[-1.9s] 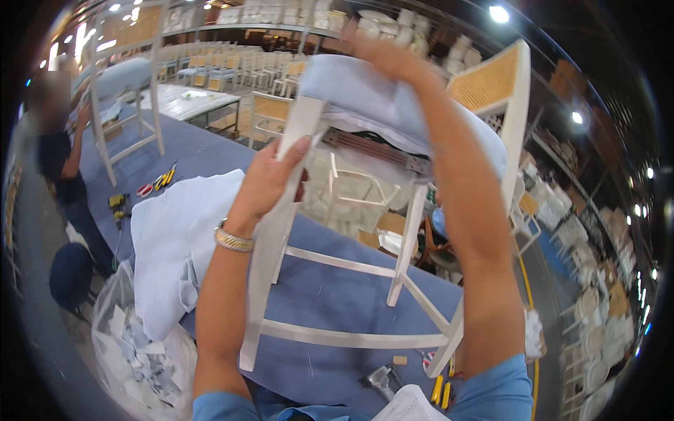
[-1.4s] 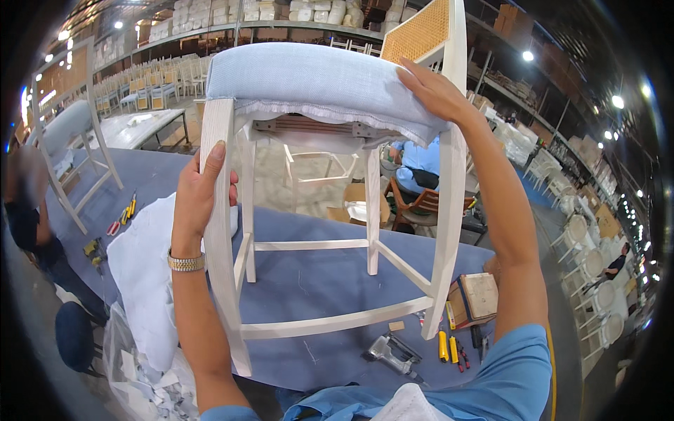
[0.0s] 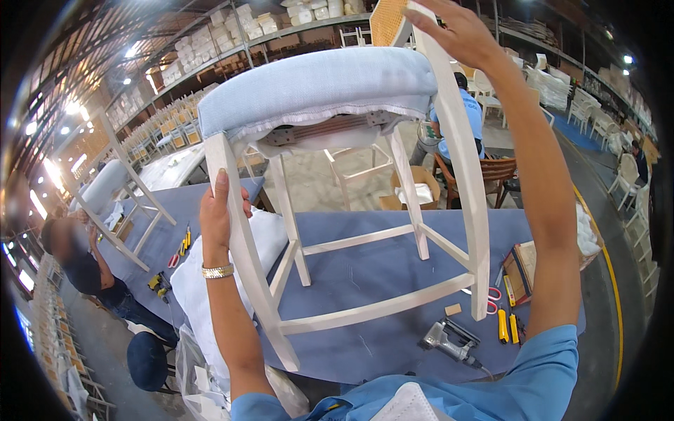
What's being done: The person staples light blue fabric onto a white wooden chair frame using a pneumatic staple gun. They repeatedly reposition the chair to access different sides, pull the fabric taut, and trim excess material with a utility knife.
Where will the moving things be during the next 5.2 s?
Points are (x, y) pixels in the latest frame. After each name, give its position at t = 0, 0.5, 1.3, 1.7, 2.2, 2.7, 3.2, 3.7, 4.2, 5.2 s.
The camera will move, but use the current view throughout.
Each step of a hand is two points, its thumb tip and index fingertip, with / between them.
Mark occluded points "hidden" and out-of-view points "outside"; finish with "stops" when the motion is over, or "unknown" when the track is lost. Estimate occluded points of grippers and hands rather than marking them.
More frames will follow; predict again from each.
white wooden chair with light blue seat: (332, 142) (334, 138) (324, 137) (318, 150) (323, 150) (333, 153) (345, 180) (322, 233) (304, 239) (338, 236)
left hand: (220, 170)/(242, 194) (212, 184)/(234, 201) (213, 198)/(235, 212) (214, 186)/(240, 207) (229, 160)/(242, 175) (227, 147)/(244, 163) (209, 243)/(231, 245) (193, 255)/(213, 243) (206, 277)/(222, 266) (350, 339)/(296, 297)
right hand: (408, 28)/(407, 5) (225, 109)/(251, 76) (349, 63)/(351, 47) (375, 128)/(366, 87) (450, 164)/(471, 131) (440, 152)/(460, 125) (476, 221)/(502, 203) (413, 304)/(451, 291) (412, 310)/(445, 298) (406, 345)/(413, 314)

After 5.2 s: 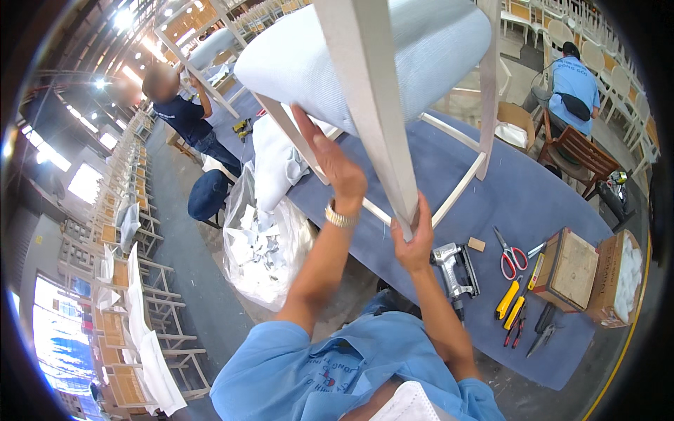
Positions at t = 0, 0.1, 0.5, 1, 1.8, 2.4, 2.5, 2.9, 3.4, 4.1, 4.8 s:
white wooden chair with light blue seat: (374, 89) (370, 90) (362, 84) (352, 100) (377, 83) (388, 93) (390, 93) (392, 89) (391, 88) (388, 91) (384, 88)
yellow-handled screwdriver: (515, 312) (515, 312) (515, 312) (512, 309) (477, 276) (407, 221) (402, 215) (401, 209) (392, 210) (432, 206) (434, 195)
left hand: (316, 139)/(302, 105) (317, 149)/(326, 126) (295, 125)/(329, 106) (287, 138)/(345, 129) (380, 121)/(399, 110) (387, 134)/(397, 107) (389, 136)/(401, 109) (401, 138)/(407, 113) (403, 140)/(412, 117) (395, 135)/(409, 114) (390, 132)/(403, 111)
right hand: (397, 221)/(418, 194) (406, 231)/(420, 205) (484, 285)/(490, 277) (509, 319)/(517, 317) (462, 277)/(480, 264) (413, 248)/(427, 218) (410, 245)/(420, 214) (413, 242)/(407, 204) (404, 247)/(394, 206) (429, 234)/(450, 207) (433, 215)/(456, 196)

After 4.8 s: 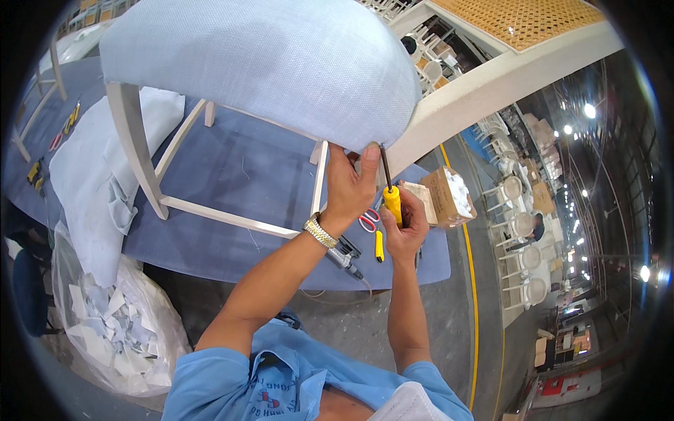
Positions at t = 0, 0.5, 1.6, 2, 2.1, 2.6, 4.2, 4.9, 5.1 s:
white wooden chair with light blue seat: (279, 89) (278, 87) (281, 91) (277, 88) (277, 88) (276, 103) (278, 68) (275, 73) (298, 75)
yellow-handled screwdriver: (391, 194) (390, 192) (405, 198) (395, 199) (390, 199) (339, 273) hidden hidden hidden
left hand: (376, 149)/(355, 125) (377, 149)/(354, 125) (375, 151)/(358, 125) (388, 148)/(359, 122) (390, 146)/(359, 122) (304, 257)/(303, 248) (357, 197)/(321, 181) (167, 172)/(179, 167) (160, 157)/(178, 157)
right hand: (382, 209)/(398, 190) (381, 207)/(398, 191) (397, 206)/(408, 196) (410, 200)/(378, 206) (406, 199)/(373, 206) (344, 276)/(343, 269) (367, 63)/(349, 70) (393, 114)/(373, 106) (410, 133)/(394, 120)

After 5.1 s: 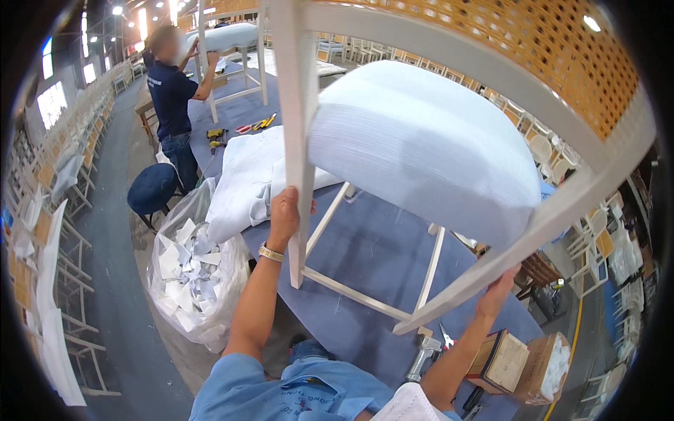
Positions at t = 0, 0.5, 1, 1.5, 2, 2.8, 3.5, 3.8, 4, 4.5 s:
white wooden chair with light blue seat: (421, 174) (431, 172) (425, 179) (411, 162) (415, 163) (412, 172) (410, 181) (413, 186) (432, 186) (384, 145)
left hand: (291, 185)/(308, 196) (265, 71)/(289, 67) (336, 51)/(358, 64) (284, 97)/(336, 84) (335, 132)/(324, 109) (304, 94)/(314, 94) (262, 103)/(270, 97) (241, 132)/(240, 107) (346, 190)/(261, 117) (262, 48)/(257, 43)
right hand: (515, 269)/(509, 252) (519, 293)/(506, 272) (519, 294)/(507, 275) (514, 287)/(492, 269) (508, 274)/(488, 259) (485, 311)/(494, 297) (554, 205)/(551, 192) (541, 226)/(525, 214) (537, 230)/(520, 219) (456, 288)/(445, 269)

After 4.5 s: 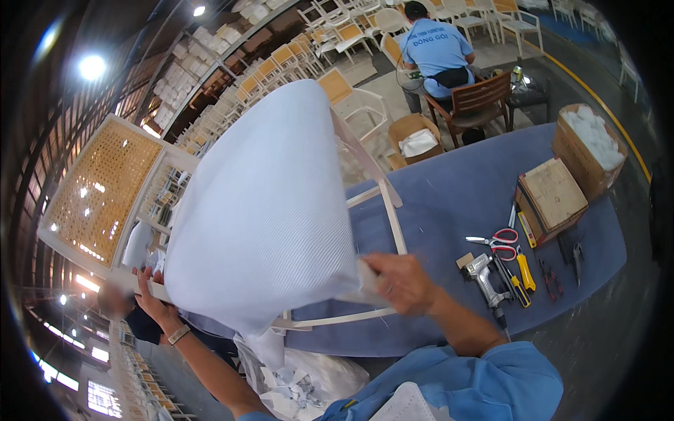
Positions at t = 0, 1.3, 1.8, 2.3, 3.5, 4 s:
white wooden chair with light blue seat: (258, 216) (260, 252) (226, 288) (322, 191) (233, 275) (262, 250)
left hand: (139, 274)/(136, 269) (148, 277)/(147, 270) (145, 273)/(150, 267) (133, 254)/(145, 226) (161, 298)/(168, 262) (153, 285)/(167, 260)
right hand: (373, 281)/(361, 265) (293, 125)/(277, 103) (313, 213)/(302, 150) (474, 237)/(483, 192) (426, 258)/(406, 229) (403, 281)/(405, 264)

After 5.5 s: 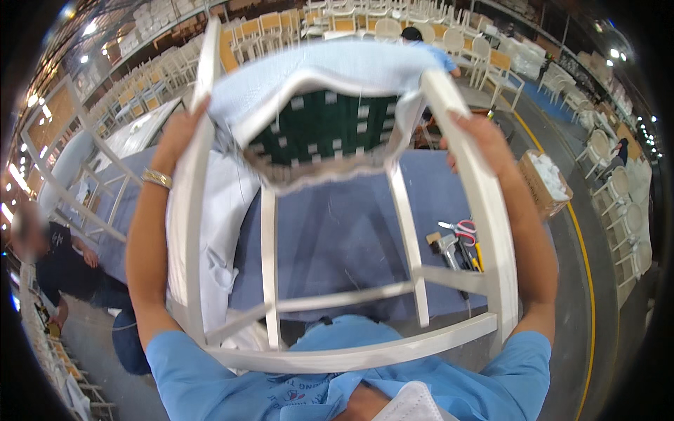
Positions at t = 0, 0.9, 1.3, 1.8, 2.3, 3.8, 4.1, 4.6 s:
white wooden chair with light blue seat: (321, 142) (347, 170) (350, 178) (351, 172) (348, 174) (345, 170) stops
silver pneumatic staple gun: (453, 253) (453, 253) (460, 254) (465, 259) (455, 346) (414, 167) (405, 155) (402, 150)
left hand: (199, 116)/(205, 101) (360, 101)/(358, 77) (387, 117)/(389, 98) (394, 102)/(390, 91) (387, 121)/(389, 96) (392, 135)/(393, 96) (384, 131)/(392, 96) (383, 133)/(394, 96)
right hand: (451, 113)/(445, 128) (459, 189)/(453, 176) (461, 271)/(469, 263) (453, 270)/(464, 254) (440, 368)/(449, 354) (395, 173)/(405, 164) (389, 163)/(400, 154) (389, 160)/(401, 146)

